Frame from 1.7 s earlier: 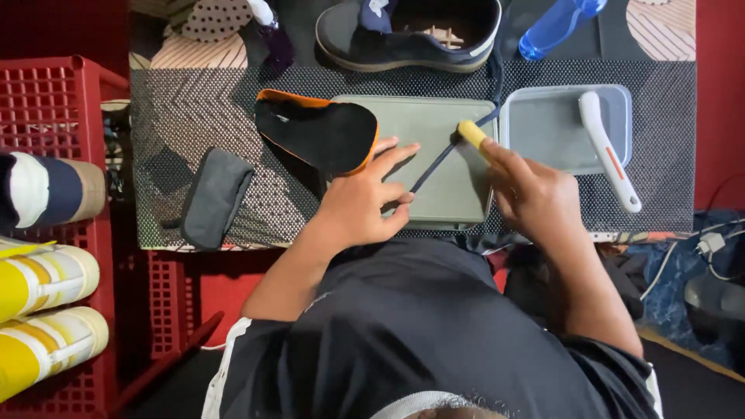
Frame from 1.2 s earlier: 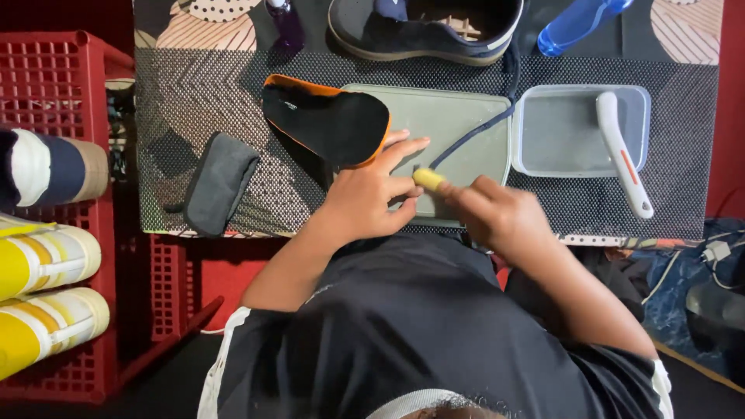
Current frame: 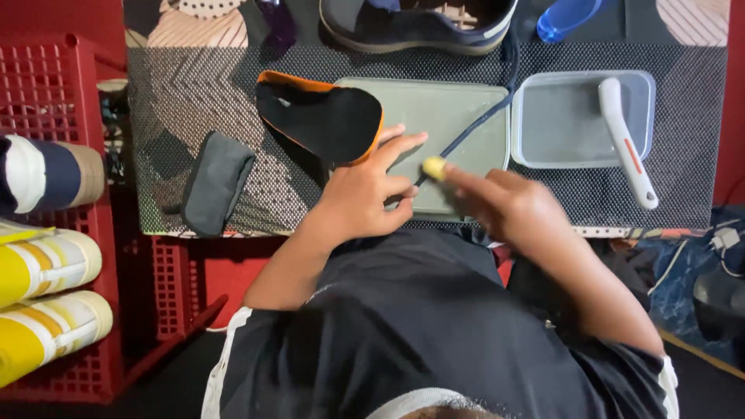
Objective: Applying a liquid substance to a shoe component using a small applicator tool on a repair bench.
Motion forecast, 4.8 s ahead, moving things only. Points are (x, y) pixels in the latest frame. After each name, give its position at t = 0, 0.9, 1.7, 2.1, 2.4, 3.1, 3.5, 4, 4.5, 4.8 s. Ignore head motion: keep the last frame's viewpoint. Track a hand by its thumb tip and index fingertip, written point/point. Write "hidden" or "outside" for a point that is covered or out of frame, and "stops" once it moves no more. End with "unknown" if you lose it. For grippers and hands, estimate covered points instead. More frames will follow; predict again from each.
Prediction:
small yellow brush: (446, 175) (498, 115) (465, 157) (459, 160) (451, 171) (466, 157) (453, 173) (450, 168) (510, 119) (455, 163)
left hand: (409, 197)/(409, 194) (435, 203)/(431, 183) (433, 196)/(443, 180) (432, 199)/(431, 185) (430, 198)/(424, 189) (430, 193)/(410, 192) stops
right hand: (475, 191)/(457, 174) (511, 147)/(500, 124) (489, 173)/(475, 157) (484, 179)/(470, 167) (482, 182)/(465, 169) (495, 171)/(483, 161) (481, 183)/(472, 181) (478, 184)/(463, 172) (513, 151)/(502, 148) (484, 179)/(470, 170)

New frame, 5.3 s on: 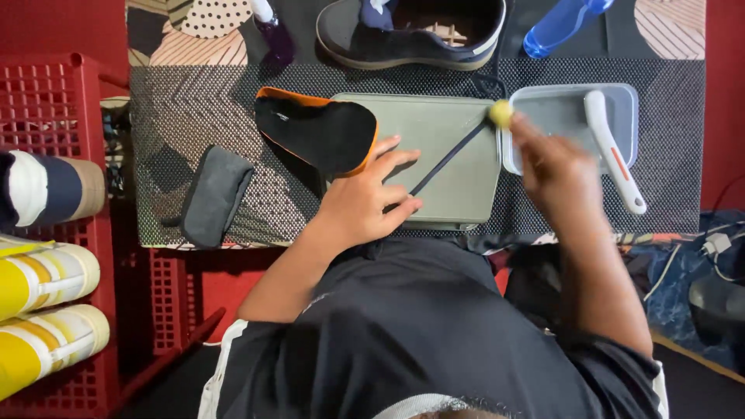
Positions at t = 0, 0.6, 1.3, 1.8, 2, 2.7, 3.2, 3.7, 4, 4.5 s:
small yellow brush: (506, 120) (442, 182) (450, 178) (468, 157) (504, 136) (493, 129) (451, 179) (454, 164) (454, 175) (462, 155)
navy shoelace: (473, 134) (474, 130) (476, 130) (480, 129) (470, 141) (466, 138) (450, 133) (474, 129) stops
left hand: (419, 202)/(399, 204) (418, 204)/(399, 206) (416, 204)/(399, 205) (417, 204)/(400, 207) (418, 205)/(401, 206) (427, 212)/(424, 190) (424, 216)/(418, 201) stops
right hand: (512, 158)/(502, 146) (474, 192)/(463, 190) (482, 185)/(470, 182) (495, 177)/(477, 160) (513, 154)/(505, 135) (505, 155)/(497, 139) (482, 185)/(463, 174) (482, 176)/(464, 165) (486, 185)/(467, 175) (485, 177)/(472, 169)

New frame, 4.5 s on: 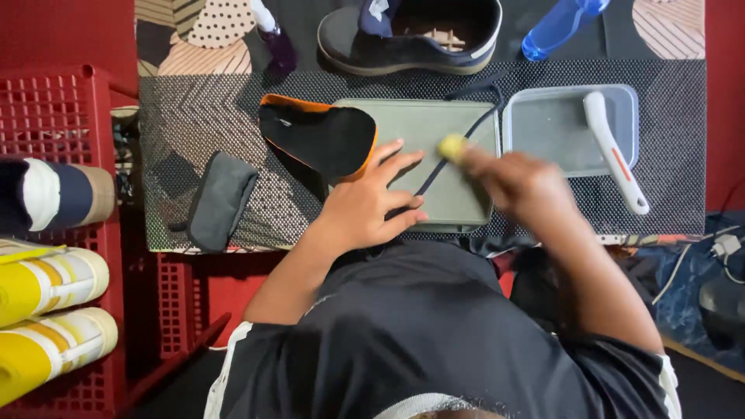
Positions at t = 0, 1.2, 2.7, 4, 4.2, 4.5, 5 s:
small yellow brush: (461, 154) (475, 137) (540, 152) (543, 173) (575, 166) (561, 167) (498, 133)
navy shoelace: (474, 128) (450, 150) (471, 137) (471, 140) (470, 139) (474, 136) (465, 139)
right hand: (484, 175)/(471, 167) (495, 161)/(485, 152) (550, 165)/(551, 150) (536, 184)/(550, 170) (559, 183)/(579, 164) (548, 183)/(565, 163) (493, 160)/(498, 139)

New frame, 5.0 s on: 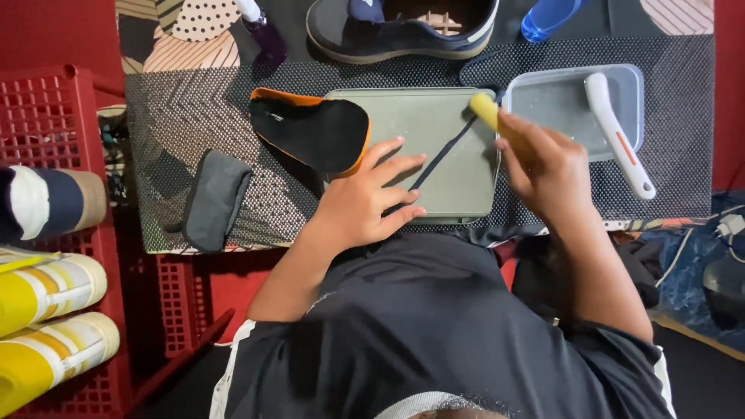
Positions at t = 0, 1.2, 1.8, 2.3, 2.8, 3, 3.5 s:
small yellow brush: (498, 122) (460, 155) (475, 136) (478, 144) (478, 144) (499, 121) (451, 167)
navy shoelace: (463, 130) (463, 119) (469, 113) (470, 115) (473, 113) (462, 125) (468, 124)
right hand: (494, 150)/(498, 128) (471, 170)/(466, 143) (478, 169)/(470, 143) (481, 171)/(476, 147) (484, 167)/(479, 140) (494, 155)/(494, 131) (468, 177)/(464, 160)

